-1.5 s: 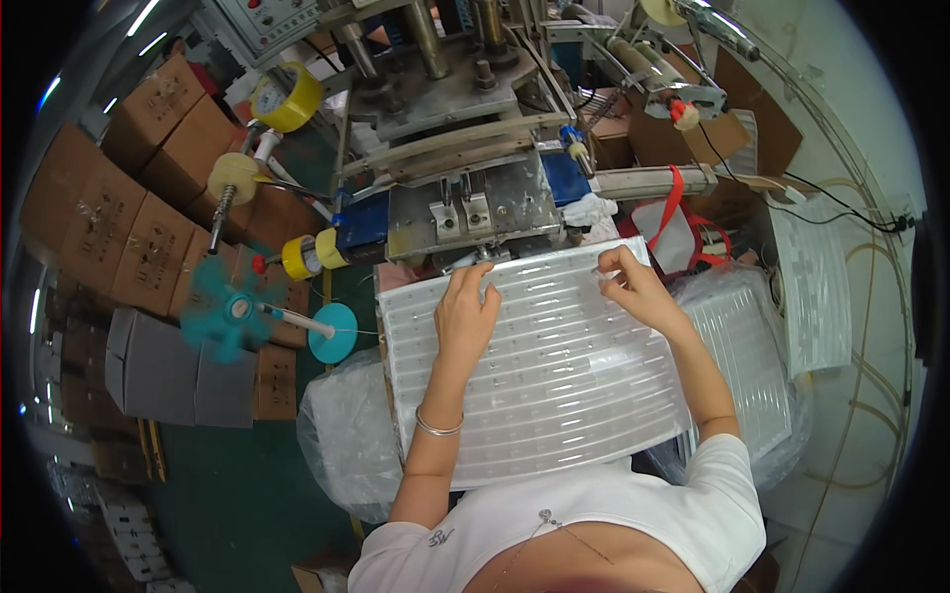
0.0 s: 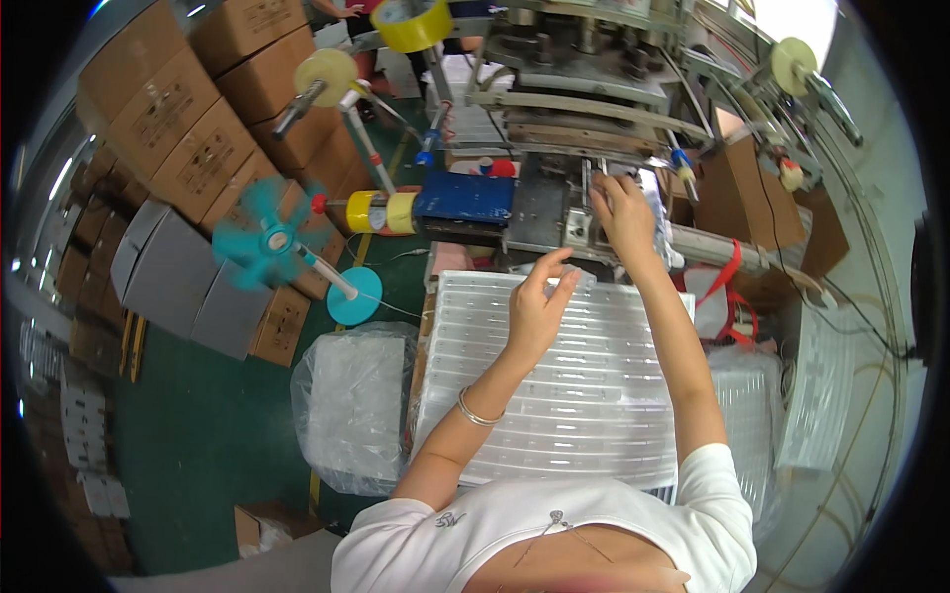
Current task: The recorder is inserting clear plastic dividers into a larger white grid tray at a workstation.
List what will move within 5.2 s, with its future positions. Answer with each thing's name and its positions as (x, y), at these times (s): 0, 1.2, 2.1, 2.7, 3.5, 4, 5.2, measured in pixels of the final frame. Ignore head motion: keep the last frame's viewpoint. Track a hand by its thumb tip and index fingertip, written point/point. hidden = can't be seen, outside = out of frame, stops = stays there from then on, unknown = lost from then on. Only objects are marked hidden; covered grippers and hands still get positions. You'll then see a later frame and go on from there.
clear plastic tube: (579, 277) (647, 381) hidden hidden hidden hidden hidden
clear plastic tube: (603, 184) (582, 194) (582, 194) (560, 278) (649, 393) hidden hidden
clear plastic tube: hidden (669, 384) (636, 260) (587, 181) (595, 199) (595, 199) (431, 386)
clear plastic tube: hidden hidden hidden hidden hidden (438, 395) (576, 213)
left hand: (570, 274)/(561, 260) (634, 396)/(642, 386) (558, 259)/(552, 236) (571, 287)/(565, 264) (649, 436)/(663, 421) (549, 378)/(554, 364) (428, 383)/(431, 384)
right hand: (587, 194)/(590, 182) (673, 398)/(665, 391) (640, 275)/(641, 254) (576, 197)/(580, 178) (645, 300)/(643, 286) (448, 409)/(431, 399) (592, 206)/(600, 188)

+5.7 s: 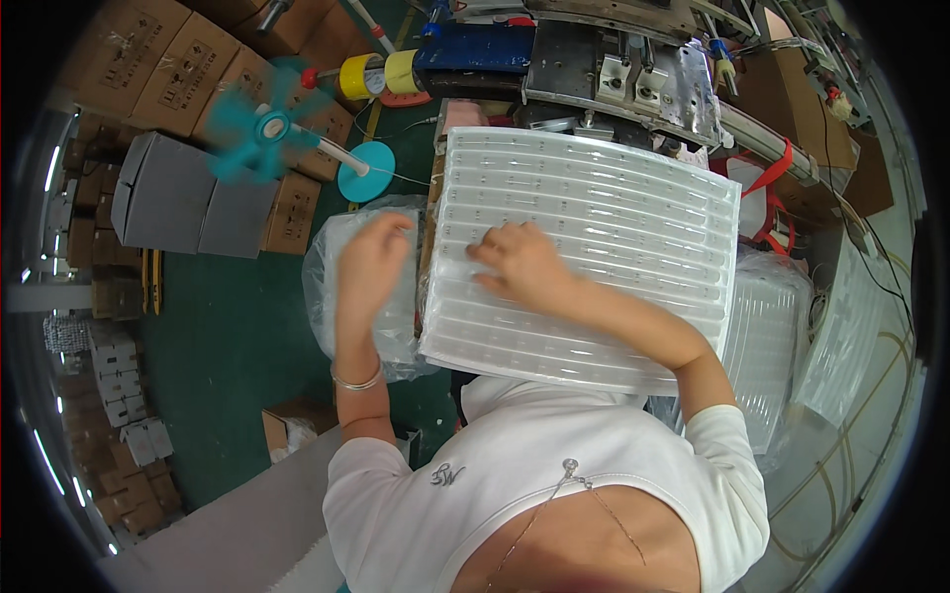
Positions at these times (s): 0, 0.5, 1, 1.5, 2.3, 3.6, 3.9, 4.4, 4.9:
clear plastic tube: (647, 56) (647, 56) (623, 20) (511, 112) (480, 258) hidden hidden hidden hidden
clear plastic tube: (478, 261) (583, 184) (694, 112) (635, 34) (644, 53) (579, 98) (534, 160) (424, 190) hidden
clear plastic tube: hidden hidden hidden hidden (517, 263) (675, 23) (660, 40) stops
clear plastic tube: hidden hidden hidden hidden hidden hidden hidden (547, 274) (572, 239)
left hand: (403, 244)/(412, 231) (478, 180)/(490, 158) (603, 63)/(593, 36) (499, 135)/(499, 106) (475, 281)/(479, 269) (583, 114)/(585, 85) (543, 174)/(532, 148) (435, 189)/(428, 174) (481, 193)/(487, 181)
right hand: (486, 273)/(479, 254) (567, 194)/(573, 176) (680, 114)/(688, 94) (627, 45)/(630, 31) (533, 278)/(518, 264) (621, 52)/(625, 38) (634, 82)/(652, 52) (559, 285)/(546, 266) (574, 256)/(570, 237)

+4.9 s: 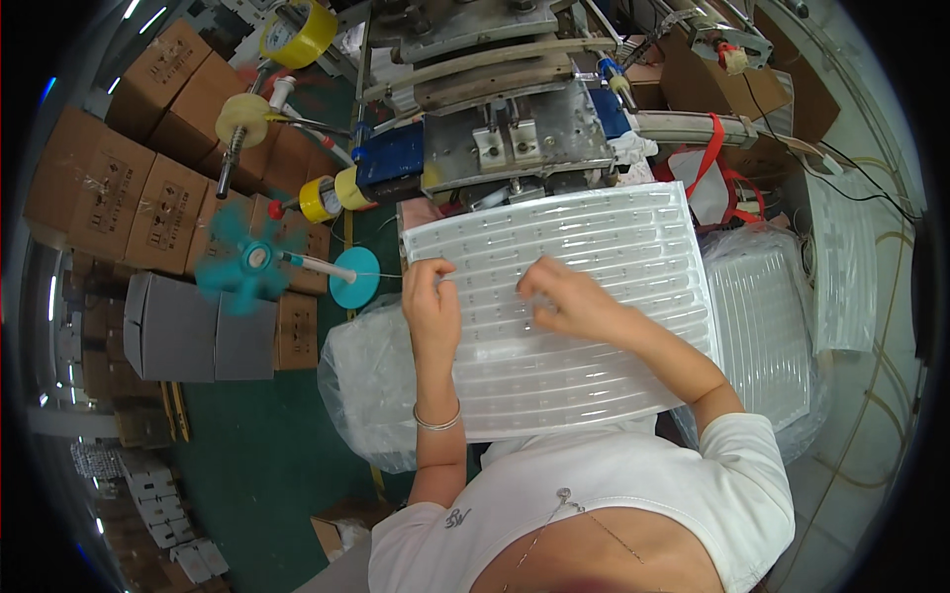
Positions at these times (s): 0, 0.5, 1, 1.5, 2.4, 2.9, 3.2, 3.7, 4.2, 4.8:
clear plastic tube: (514, 113) (490, 95) (499, 212) (487, 346) hidden hidden hidden hidden hidden hidden
clear plastic tube: (533, 298) (617, 176) (537, 88) (538, 101) (538, 101) (507, 94) (467, 206) (364, 273) hidden hidden
clear plastic tube: hidden hidden hidden hidden (626, 207) (547, 112) (525, 86) (498, 113) stops
clear plastic tube: hidden hidden hidden hidden hidden hidden hidden hidden (553, 318) (591, 174)
left hand: (442, 282)/(444, 270) (505, 144)/(490, 122) (508, 229)/(502, 205) (493, 364)/(498, 348) (507, 292)/(509, 260) (517, 120)/(509, 100) (480, 212)/(467, 192) (356, 271)/(360, 261) (420, 270)/(424, 260) (495, 224)/(488, 205)
right hand: (541, 312)/(531, 297) (613, 187)/(604, 164) (531, 111)/(533, 94) (554, 294)/(535, 274) (622, 223)/(617, 204) (555, 129)/(557, 107) (532, 100)/(532, 91) (574, 292)/(556, 276) (574, 324)/(558, 312) (593, 184)/(588, 169)

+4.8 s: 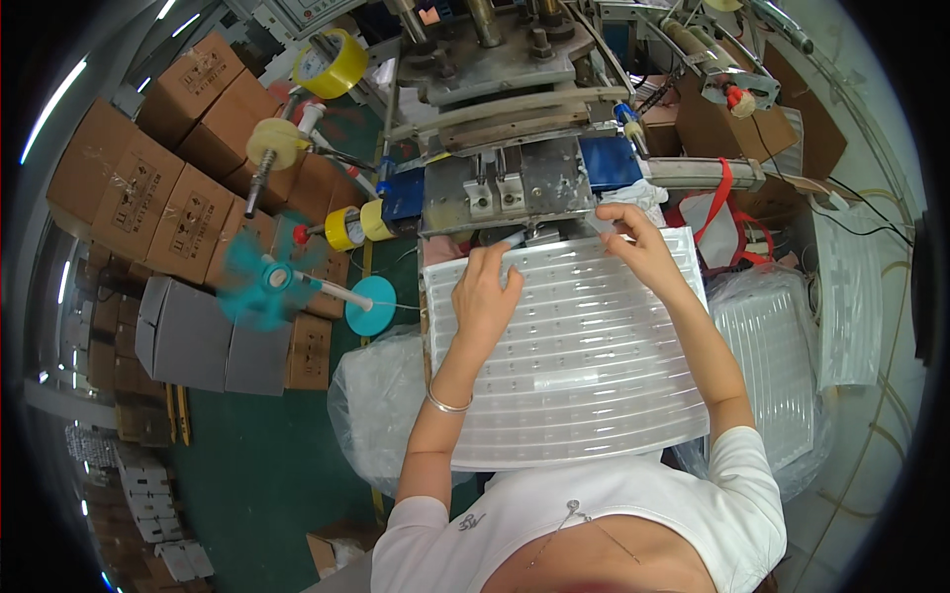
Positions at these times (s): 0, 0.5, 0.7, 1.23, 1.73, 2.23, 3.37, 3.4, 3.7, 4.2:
clear plastic tube: (500, 165) (546, 181) (532, 237) (545, 369) hidden hidden hidden hidden hidden hidden
clear plastic tube: (601, 225) (567, 159) (555, 139) (552, 157) (552, 157) (552, 157) (497, 287) (499, 287) hidden hidden
clear plastic tube: hidden hidden hidden hidden (616, 311) (637, 233) (557, 152) stops
clear plastic tube: hidden hidden hidden hidden hidden hidden hidden hidden (622, 370) (638, 272)
left hand: (510, 269)/(504, 250) (552, 200)/(540, 183) (541, 252)/(527, 226) (544, 391)/(555, 368) (576, 388)/(587, 370) (540, 300)/(535, 269) (499, 285)/(499, 279) (500, 288)/(501, 281) (517, 303)/(521, 291) (488, 302)/(497, 296)
right hand: (603, 234)/(599, 218) (568, 169)/(570, 149) (548, 159)/(550, 143) (607, 322)/(598, 299) (621, 327)/(612, 307) (643, 246)/(637, 227) (605, 254)/(602, 234) (610, 274)/(605, 255) (634, 376)/(618, 371) (632, 293)/(624, 272)

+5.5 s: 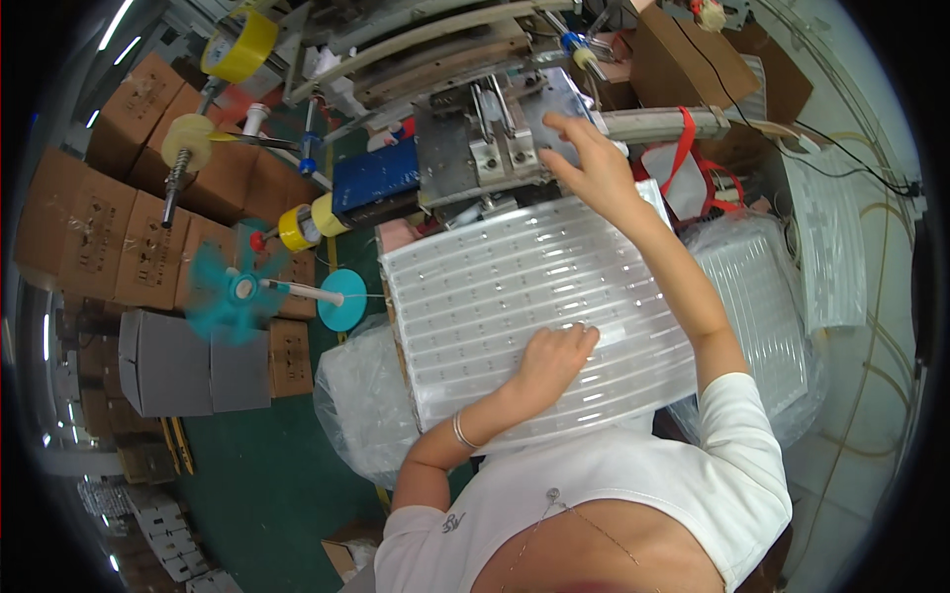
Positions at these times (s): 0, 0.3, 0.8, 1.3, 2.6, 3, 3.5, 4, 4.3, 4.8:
clear plastic tube: (502, 110) (502, 110) (502, 110) (502, 110) (625, 327) hidden hidden hidden hidden hidden
clear plastic tube: hidden (613, 325) (643, 267) (648, 224) (495, 120) (495, 120) (495, 120) (487, 137) (548, 244) (636, 318)
clear plastic tube: hidden hidden hidden hidden hidden (645, 304) (604, 183) (538, 127) (500, 100) (512, 120)
left hand: (580, 348)/(591, 331) (571, 355)/(581, 343) (615, 344)/(620, 326) (617, 339)/(620, 314) (621, 345)/(619, 343) (603, 346)/(604, 337) (495, 242)/(490, 227) (505, 152)/(484, 136) (561, 254)/(553, 229) (625, 335)/(630, 331)
right hand: (546, 161)/(546, 130) (623, 338)/(609, 327) (648, 276)/(647, 261) (646, 234)/(643, 217) (623, 296)/(614, 290) (649, 312)/(645, 303) (599, 192)/(595, 182) (531, 142)/(531, 117) (492, 122)/(492, 106) (648, 238)/(642, 227)

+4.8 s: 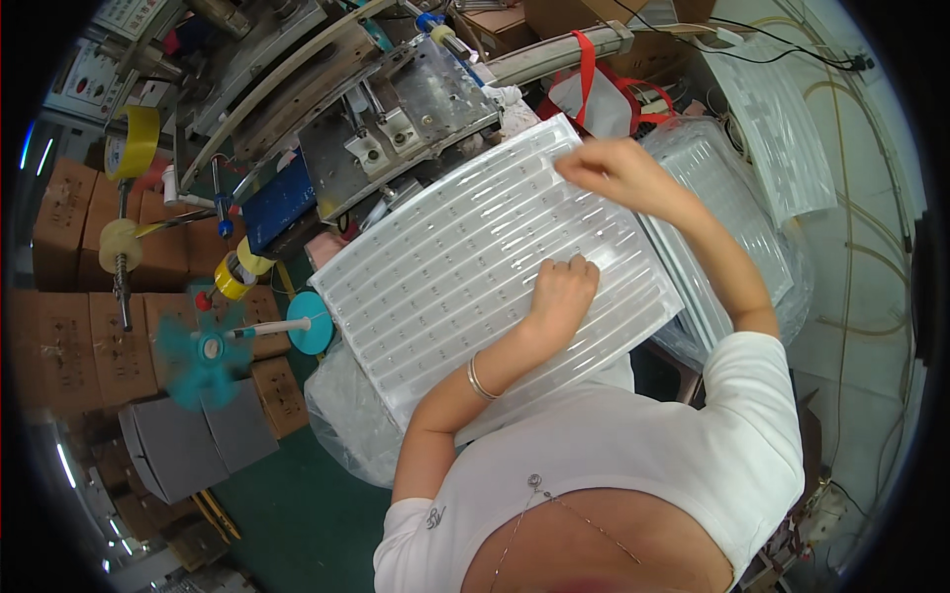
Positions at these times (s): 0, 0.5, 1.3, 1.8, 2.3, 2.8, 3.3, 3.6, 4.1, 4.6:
clear plastic tube: (373, 102) (373, 102) (331, 124) (484, 232) (601, 232) hidden hidden hidden hidden hidden
clear plastic tube: hidden (625, 210) (426, 116) (361, 97) (377, 106) (377, 106) (377, 106) (351, 121) (361, 215) (320, 389)
clear plastic tube: hidden hidden hidden hidden hidden hidden (413, 385) (436, 237) (354, 98) (343, 118)
left hand: (579, 284)/(582, 278) (609, 265)/(610, 257) (364, 129)/(338, 114) (499, 230)/(483, 207) (624, 256)/(628, 232) (605, 354)/(606, 325) (372, 326)/(364, 305) (370, 168)/(346, 150) (363, 232)/(341, 212) (300, 404)/(308, 387)
right hand: (568, 180)/(560, 170) (634, 224)/(621, 211) (438, 124)/(430, 100) (368, 117)/(362, 97) (537, 98)/(529, 80) (423, 345)/(405, 344) (438, 381)/(427, 382) (447, 245)/(434, 230) (366, 115)/(361, 99) (384, 221)/(370, 203)

